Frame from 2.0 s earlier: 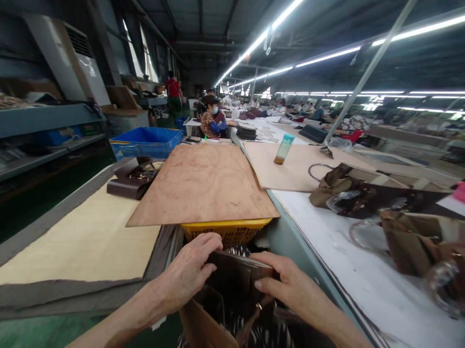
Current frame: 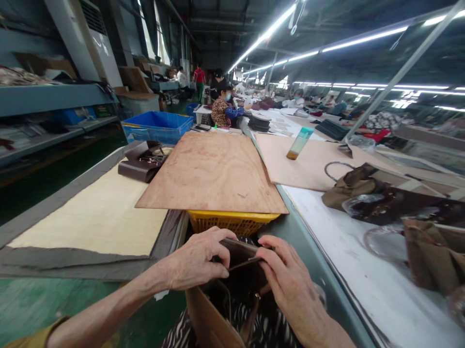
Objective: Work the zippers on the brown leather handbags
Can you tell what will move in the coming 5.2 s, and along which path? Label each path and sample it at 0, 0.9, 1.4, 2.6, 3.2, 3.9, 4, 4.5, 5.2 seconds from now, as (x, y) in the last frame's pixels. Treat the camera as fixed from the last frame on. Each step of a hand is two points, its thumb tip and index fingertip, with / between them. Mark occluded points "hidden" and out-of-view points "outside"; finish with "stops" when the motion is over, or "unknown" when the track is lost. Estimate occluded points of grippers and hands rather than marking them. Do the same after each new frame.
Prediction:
brown leather handbag: (236, 298) (230, 300) (231, 299) (233, 292) (230, 291) (229, 290) (229, 290) (225, 292) (224, 288)
left hand: (226, 275)/(226, 279) (225, 266)/(225, 275) (224, 253)/(222, 263) (222, 246)/(220, 253) (219, 242)/(221, 248) (220, 241)/(223, 248) (220, 241)/(222, 248) (222, 245)/(221, 251) (216, 241)/(217, 246)
right hand: (268, 260)/(255, 255) (263, 261)/(254, 264) (258, 262)/(253, 268) (265, 251)/(258, 253) (261, 250)/(257, 254) (252, 246)/(244, 249) (252, 247)/(245, 249) (244, 245)/(246, 252) (247, 242)/(248, 251)

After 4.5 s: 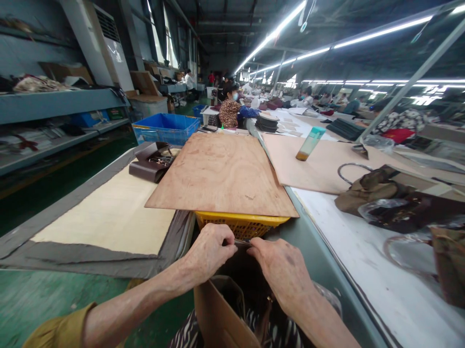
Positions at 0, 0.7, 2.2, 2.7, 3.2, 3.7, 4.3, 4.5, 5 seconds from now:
brown leather handbag: (234, 298) (233, 293) (233, 295) (243, 303) (267, 293) (261, 318) (258, 319) (258, 318) (259, 314)
left hand: (231, 248)/(230, 255) (224, 244)/(225, 250) (224, 243)/(226, 246) (224, 262)/(231, 239) (219, 237)/(238, 240) (238, 262)/(255, 257) (249, 265)/(250, 270) (248, 260)/(248, 267) (247, 254)/(248, 260)
right hand: (253, 249)/(255, 256) (257, 246)/(258, 256) (243, 244)/(245, 254) (237, 249)/(232, 253) (262, 245)/(265, 256) (276, 271)/(278, 289) (271, 268)/(266, 279) (269, 266)/(266, 280) (261, 261)/(259, 264)

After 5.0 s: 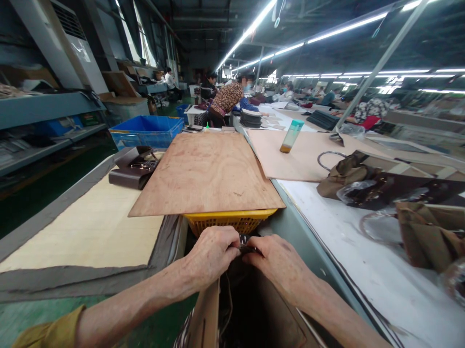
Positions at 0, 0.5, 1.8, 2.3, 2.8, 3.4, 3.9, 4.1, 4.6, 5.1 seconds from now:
brown leather handbag: (248, 307) (246, 306) (241, 303) (239, 308) (225, 302) (226, 283) (239, 311) (240, 323) (240, 314) (242, 320)
left hand: (235, 250)/(235, 257) (234, 248)/(235, 253) (230, 251)/(235, 256) (226, 255)/(233, 246) (196, 296)/(202, 251) (185, 260)/(195, 251) (187, 283)/(204, 278) (197, 296)/(208, 281) (209, 278)/(218, 272) (215, 273)/(220, 275)
right hand: (248, 255)/(247, 258) (246, 251)/(244, 259) (240, 252)/(239, 258) (235, 256)/(225, 252) (224, 245)/(214, 248) (239, 227)/(231, 230) (275, 292)/(269, 307) (275, 300)/(270, 317) (270, 298)/(266, 316) (270, 299)/(268, 317)

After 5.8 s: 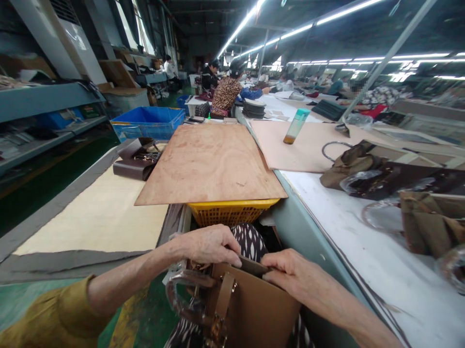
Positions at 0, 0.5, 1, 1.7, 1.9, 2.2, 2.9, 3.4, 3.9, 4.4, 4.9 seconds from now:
brown leather handbag: (248, 302) (250, 305) (249, 311) (251, 305) (249, 302) (246, 297) (249, 301) (249, 303) (246, 296) stops
left hand: (238, 266)/(235, 273) (238, 271)/(237, 277) (240, 271)/(226, 278) (234, 260)/(248, 254) (226, 255)/(236, 250) (224, 254)/(228, 254) (231, 257)/(235, 258) (244, 266)/(250, 269) (232, 255)/(239, 250) (243, 257)/(243, 261) (248, 260)/(250, 271)
right hand: (269, 276)/(273, 290) (259, 265)/(282, 278) (258, 269)/(275, 282) (272, 278)/(273, 295) (270, 278)/(275, 299) (268, 274)/(273, 294) (271, 271)/(273, 289) (271, 269)/(273, 287) (269, 265)/(273, 285) (269, 264)/(274, 284) (266, 269)/(270, 284)

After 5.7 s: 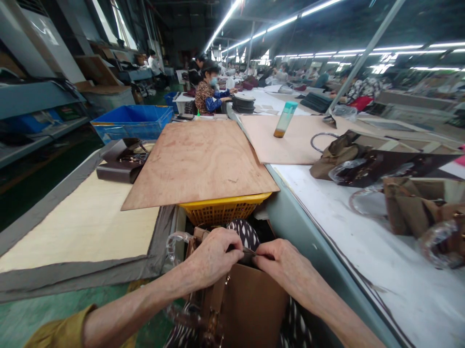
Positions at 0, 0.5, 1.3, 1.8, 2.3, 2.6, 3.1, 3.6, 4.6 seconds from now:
brown leather handbag: (241, 298) (242, 299) (244, 298) (244, 299) (242, 299) (239, 297) (237, 293) (236, 295) (220, 297)
left hand: (239, 251)/(241, 262) (235, 253)/(241, 261) (232, 256)/(236, 260) (234, 260)/(238, 257) (232, 259)/(234, 263) (225, 255)/(228, 260) (210, 259)/(217, 257) (213, 251)/(217, 257) (202, 256)/(208, 263)
right hand: (259, 258)/(266, 277) (250, 255)/(255, 268) (255, 257)/(268, 274) (254, 256)/(269, 272) (250, 255)/(252, 268) (239, 255)/(240, 269) (244, 255)/(256, 275) (236, 254)/(245, 272) (215, 252)/(224, 273)

